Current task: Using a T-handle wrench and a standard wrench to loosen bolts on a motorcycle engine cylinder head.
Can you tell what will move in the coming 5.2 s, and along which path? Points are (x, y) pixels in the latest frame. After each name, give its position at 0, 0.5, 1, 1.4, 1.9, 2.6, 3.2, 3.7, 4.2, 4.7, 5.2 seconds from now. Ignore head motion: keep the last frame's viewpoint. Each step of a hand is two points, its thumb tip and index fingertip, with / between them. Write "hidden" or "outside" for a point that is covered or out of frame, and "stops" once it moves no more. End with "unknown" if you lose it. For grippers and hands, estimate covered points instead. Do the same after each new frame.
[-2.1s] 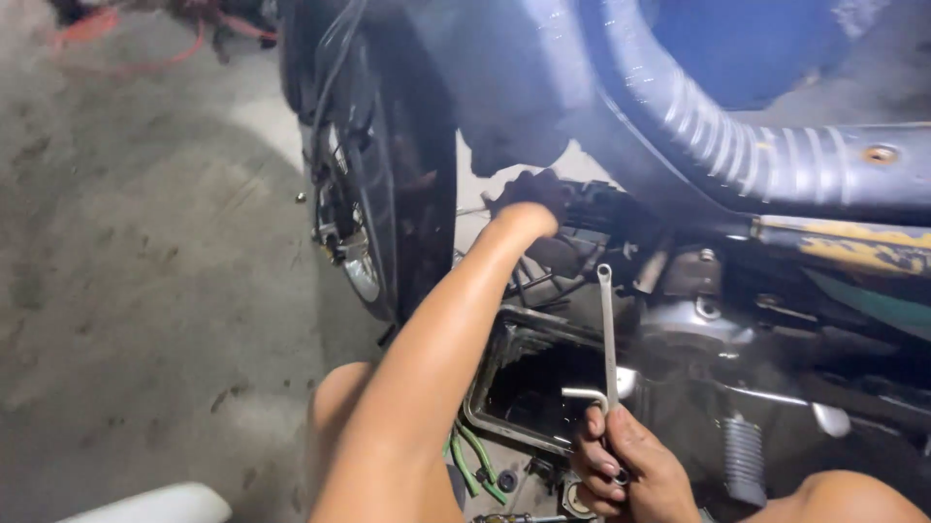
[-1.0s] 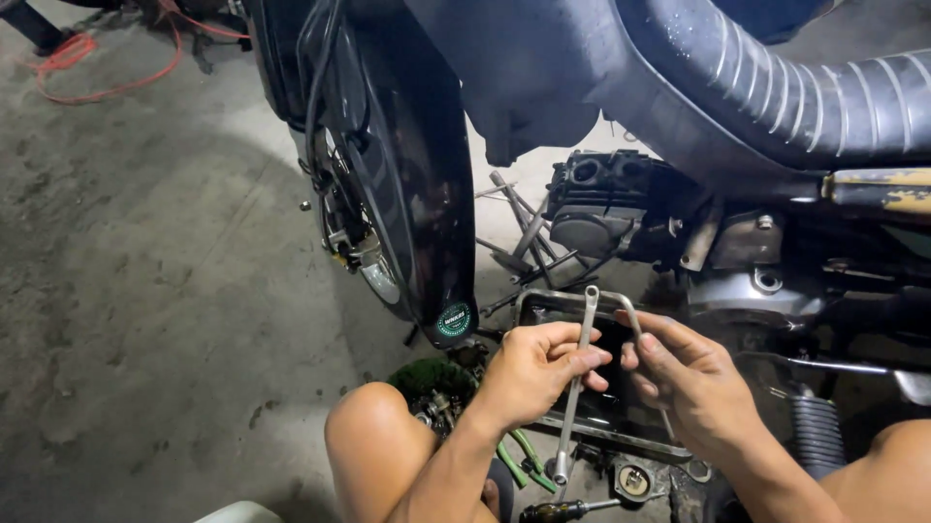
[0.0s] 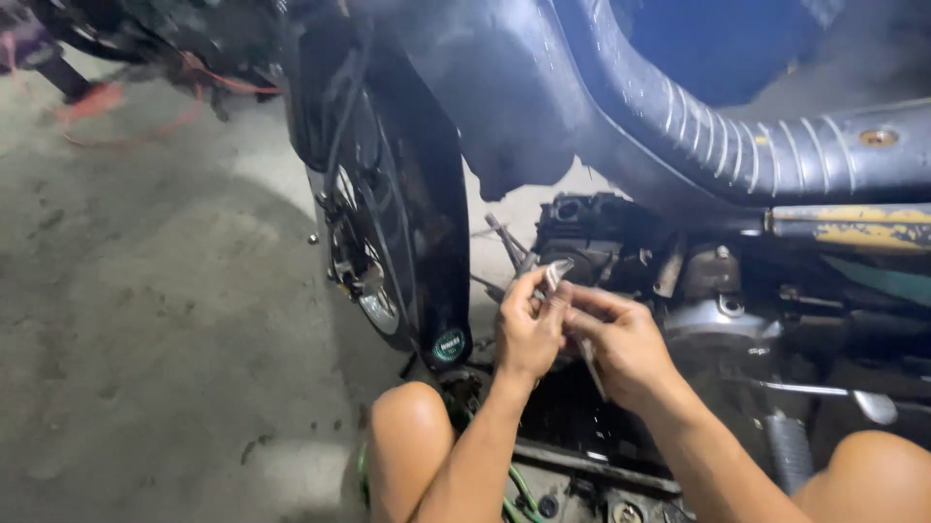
silver double-ended ring wrench: (560, 320) (552, 369) (598, 349) (580, 360) (585, 358) (565, 318) (547, 250) (552, 252) (553, 251) (541, 256) (542, 259)
L-shaped metal key wrench: (572, 308) (524, 298) (521, 298) (529, 302) (534, 301) (531, 265) (541, 208) hidden hidden hidden (551, 207)
left hand: (567, 281)/(559, 270) (533, 292)/(550, 290) (522, 293)/(531, 282) (535, 301)/(543, 286) (538, 304)/(541, 292) (530, 261)/(537, 261) (533, 217)/(545, 195) (533, 219)/(544, 199) (537, 217)/(542, 201) (548, 210)/(554, 193) (543, 204)/(552, 199)
right hand: (555, 313)/(550, 289) (550, 328)/(542, 313) (591, 358)/(587, 334) (578, 375)/(560, 360) (583, 367)/(562, 355) (560, 323)/(550, 309) (552, 264)/(538, 284) (556, 264)/(545, 283) (555, 267)/(544, 286) (534, 266)/(523, 284) (548, 265)/(541, 279)

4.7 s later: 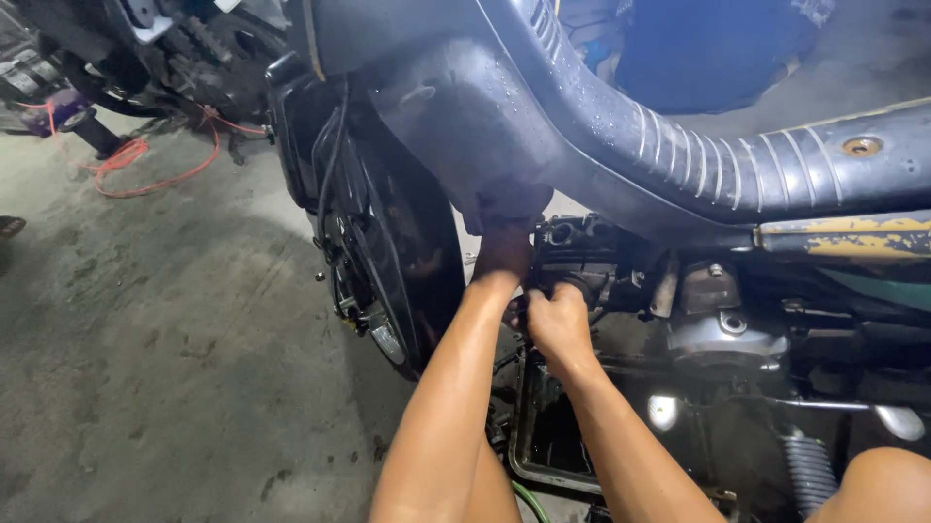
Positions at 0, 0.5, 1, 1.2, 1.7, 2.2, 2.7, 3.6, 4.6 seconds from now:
silver double-ended ring wrench: (531, 283) (534, 286) (531, 279) (524, 285) (528, 278) (547, 298) (544, 304) (542, 280) (540, 277)
L-shaped metal key wrench: hidden (544, 231) (540, 233) (536, 235) (523, 238) (508, 242) (518, 254) hidden hidden
left hand: (542, 234)/(546, 217) (536, 229)/(545, 223) (536, 234)/(547, 225) (531, 243)/(549, 227) (523, 247)/(532, 223) (489, 258)/(505, 235) (506, 271)/(515, 266) (534, 255)/(543, 224) (527, 240)/(540, 225)
right hand: (525, 294)/(516, 312) (539, 292)/(536, 305) (513, 315)/(514, 319) (526, 306)/(526, 312) (533, 292)/(545, 295) (544, 317)/(542, 323) (538, 311)/(535, 316) (551, 296)/(543, 312) (547, 293)/(535, 309)

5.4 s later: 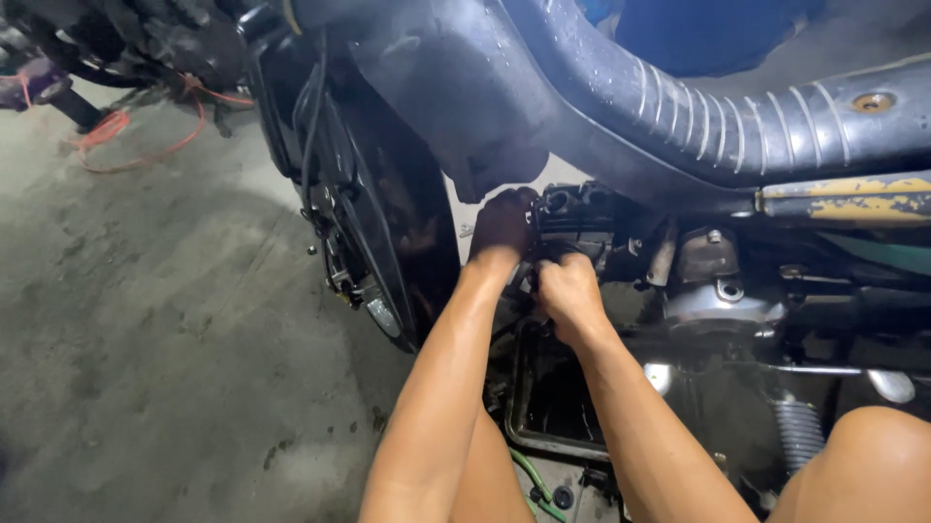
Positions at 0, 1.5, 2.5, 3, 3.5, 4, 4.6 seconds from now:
silver double-ended ring wrench: (534, 256) (532, 257) (537, 253) (530, 263) (543, 252) (554, 242) (569, 220)
left hand: (528, 217)/(541, 198) (533, 203)/(538, 200) (532, 209)/(548, 191) (539, 191)/(538, 196) (539, 199)/(536, 192) stops
right hand: (540, 271)/(534, 282) (528, 265)/(523, 281) (536, 271)/(527, 278) (532, 274)/(538, 274) (540, 264)/(558, 266) (563, 231)/(581, 232) (593, 201)/(555, 214)

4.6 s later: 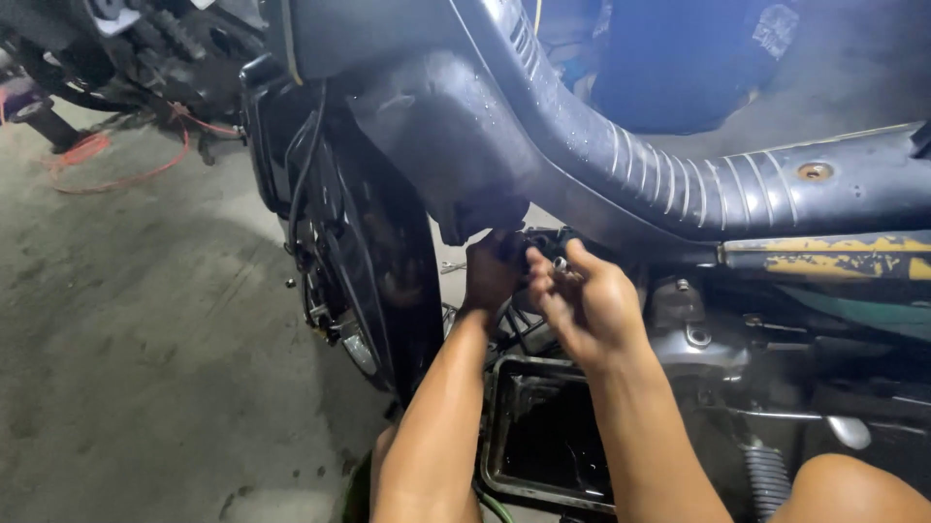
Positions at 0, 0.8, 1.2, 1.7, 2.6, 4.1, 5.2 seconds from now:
silver double-ended ring wrench: (550, 259) (560, 241) (561, 240) (540, 276) (525, 295) (532, 283) (528, 274)
left hand: (518, 239)/(519, 235) (517, 233)/(517, 238) (515, 234)/(511, 244) (518, 236)/(517, 243) (532, 222)/(530, 236) (521, 249)/(524, 232) (523, 227)/(521, 219)
right hand: (572, 242)/(537, 253) (566, 230)/(571, 220) (566, 235)/(568, 226) (539, 290)/(541, 281) (503, 341)/(513, 324) (530, 295)/(541, 276) (530, 320)/(520, 308)

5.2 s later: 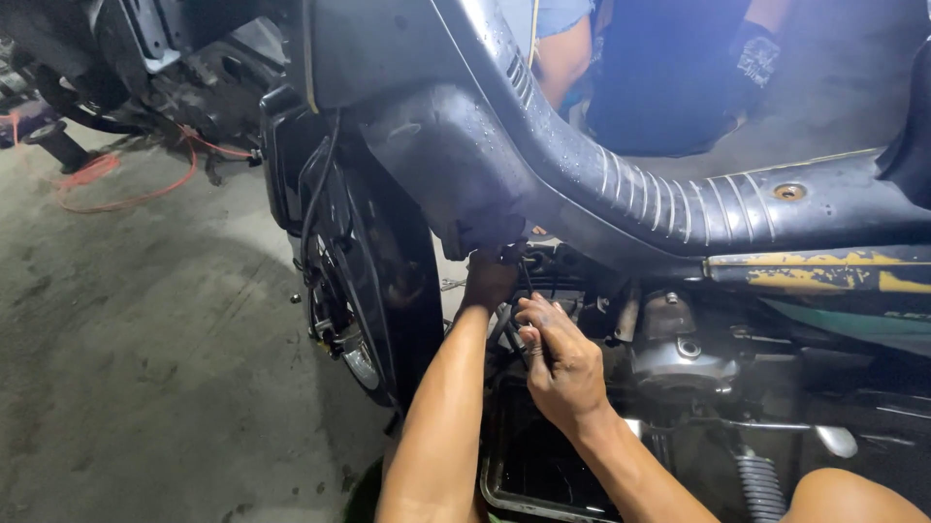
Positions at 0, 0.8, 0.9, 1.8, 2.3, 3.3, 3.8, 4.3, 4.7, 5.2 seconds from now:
silver double-ended ring wrench: (527, 283) (526, 294) (525, 295) (525, 297) (534, 315) (771, 325) stops
L-shaped metal key wrench: hidden hidden hidden (508, 251) (499, 293) (757, 321) (760, 320) stops
left hand: (521, 241)/(520, 234) (524, 240)/(519, 223) (526, 239)/(522, 230) (498, 237)/(496, 233) (492, 269)/(495, 282) (538, 254)/(530, 259) (534, 254)/(536, 258) (531, 255)/(532, 252) (526, 257)/(533, 256) (537, 253)/(533, 254)
right hand: (528, 327)/(519, 316) (520, 342)/(510, 333) (521, 343)/(509, 338) (511, 321)/(517, 330) (521, 325)/(514, 324) (735, 325)/(715, 330) stops

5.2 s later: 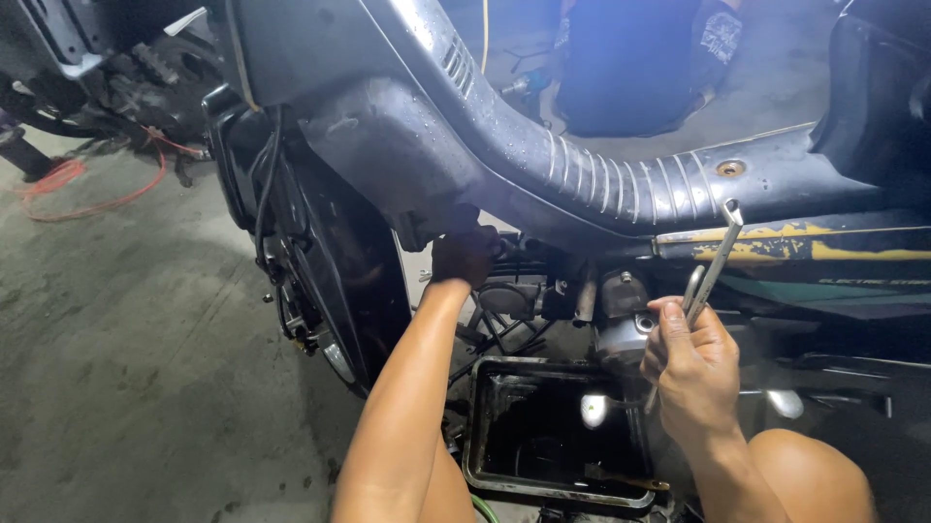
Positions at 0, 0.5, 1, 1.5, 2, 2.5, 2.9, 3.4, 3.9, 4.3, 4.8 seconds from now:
silver double-ended ring wrench: (697, 305) (694, 306) (562, 342) (537, 352) (529, 371) (515, 359) (483, 305) (486, 295) (482, 290) (473, 290) (504, 270)
L-shaped metal key wrench: (689, 295) (687, 297) (533, 305) (500, 345) (476, 320) (471, 303) hidden hidden hidden hidden hidden
left hand: (496, 244)/(493, 245) (494, 246)/(496, 251) (561, 308)/(555, 298) (542, 362)/(536, 358) (471, 324)/(478, 313) (460, 302)/(474, 285) (467, 250)/(475, 243) (475, 256)/(479, 238) (476, 249)/(485, 237) (469, 256)/(482, 246) (476, 251)/(482, 243)
right hand: (666, 306)/(650, 310) (664, 304)/(649, 311) (562, 364)/(550, 346) (537, 392)/(537, 396) (532, 385)/(521, 363) (515, 367)/(503, 352) (486, 304)/(477, 312) (493, 301)/(480, 315) (487, 295)/(477, 297) (480, 296)/(468, 295) (507, 268)/(509, 265)

